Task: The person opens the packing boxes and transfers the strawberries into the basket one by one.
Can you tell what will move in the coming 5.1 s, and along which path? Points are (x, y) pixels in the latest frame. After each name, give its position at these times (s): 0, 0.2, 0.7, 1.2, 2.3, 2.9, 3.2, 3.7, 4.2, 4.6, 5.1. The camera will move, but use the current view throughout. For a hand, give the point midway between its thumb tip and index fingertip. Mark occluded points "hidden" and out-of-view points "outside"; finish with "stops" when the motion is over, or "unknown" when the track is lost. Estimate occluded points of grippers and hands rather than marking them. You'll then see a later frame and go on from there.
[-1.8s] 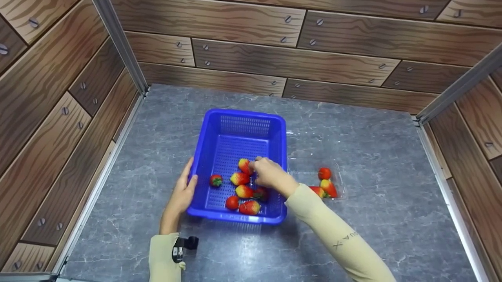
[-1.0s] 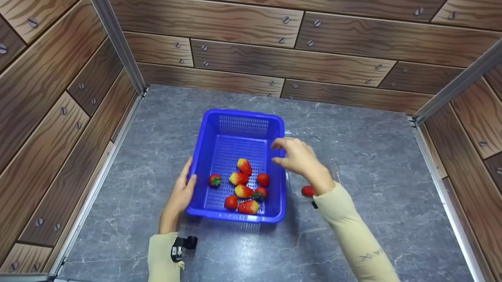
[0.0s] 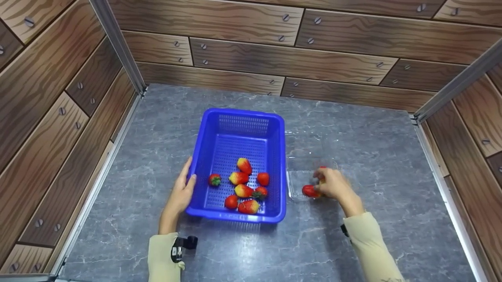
long red strawberry: (311, 190) (310, 189) (310, 188) (308, 188) (307, 174) (292, 168) (276, 167) (250, 176) (226, 186) (221, 190) (216, 200)
right hand: (319, 185) (316, 189) (316, 190) (315, 191) (312, 177) (296, 170) (282, 170) (255, 178) (233, 187) (228, 192) (228, 198)

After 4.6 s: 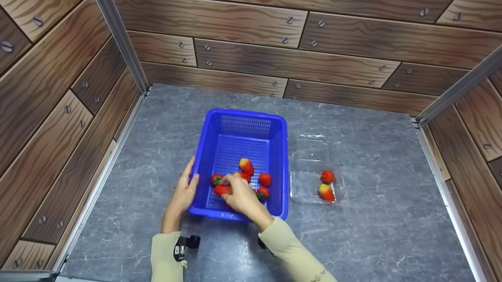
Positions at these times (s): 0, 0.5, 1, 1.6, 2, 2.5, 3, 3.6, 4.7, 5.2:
long red strawberry: (223, 190) (218, 200) stops
red and yellow strawberry: (326, 193) (326, 193) (326, 193) (326, 193) (326, 193) (325, 190) (325, 188) (319, 188) (317, 182) (314, 174)
right hand: (230, 192) (230, 198) (230, 199) (238, 185) (268, 165) (303, 165) (324, 186) (323, 190) (320, 183) (317, 177)

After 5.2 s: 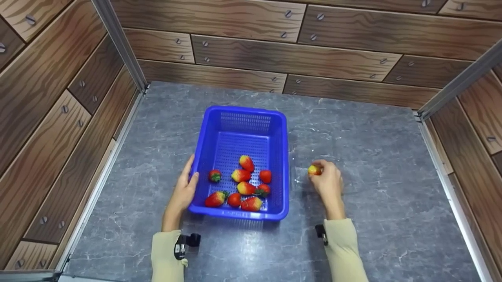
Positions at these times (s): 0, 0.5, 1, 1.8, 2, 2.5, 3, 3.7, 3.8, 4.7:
red and yellow strawberry: (315, 170) (312, 160) (303, 147) (270, 148) (268, 151) (251, 146) (232, 163) (229, 170) stops
right hand: (317, 173) (315, 162) (305, 150) (274, 151) (272, 154) (256, 149) (237, 165) (235, 170) (235, 169) (263, 150)

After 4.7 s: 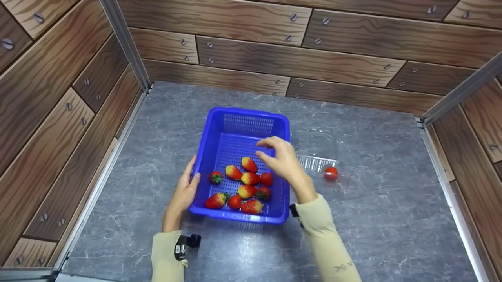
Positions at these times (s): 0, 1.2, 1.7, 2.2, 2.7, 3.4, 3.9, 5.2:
small round red strawberry: (331, 174) (331, 174) (332, 175) (330, 182) (323, 183) (322, 168) (325, 153) (260, 135)
clear plastic clamshell box: (318, 160) (318, 160) (320, 169) (323, 174) (321, 174) (323, 168) stops
right hand: (265, 153) (344, 165) (336, 177) (333, 185) (326, 184) (324, 169) (326, 155) (264, 138)

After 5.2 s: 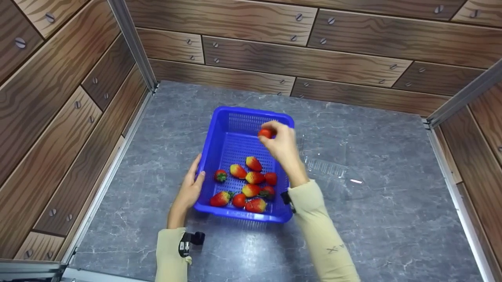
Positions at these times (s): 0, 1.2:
small round red strawberry: (265, 134) (233, 174)
right hand: (268, 137) (239, 179)

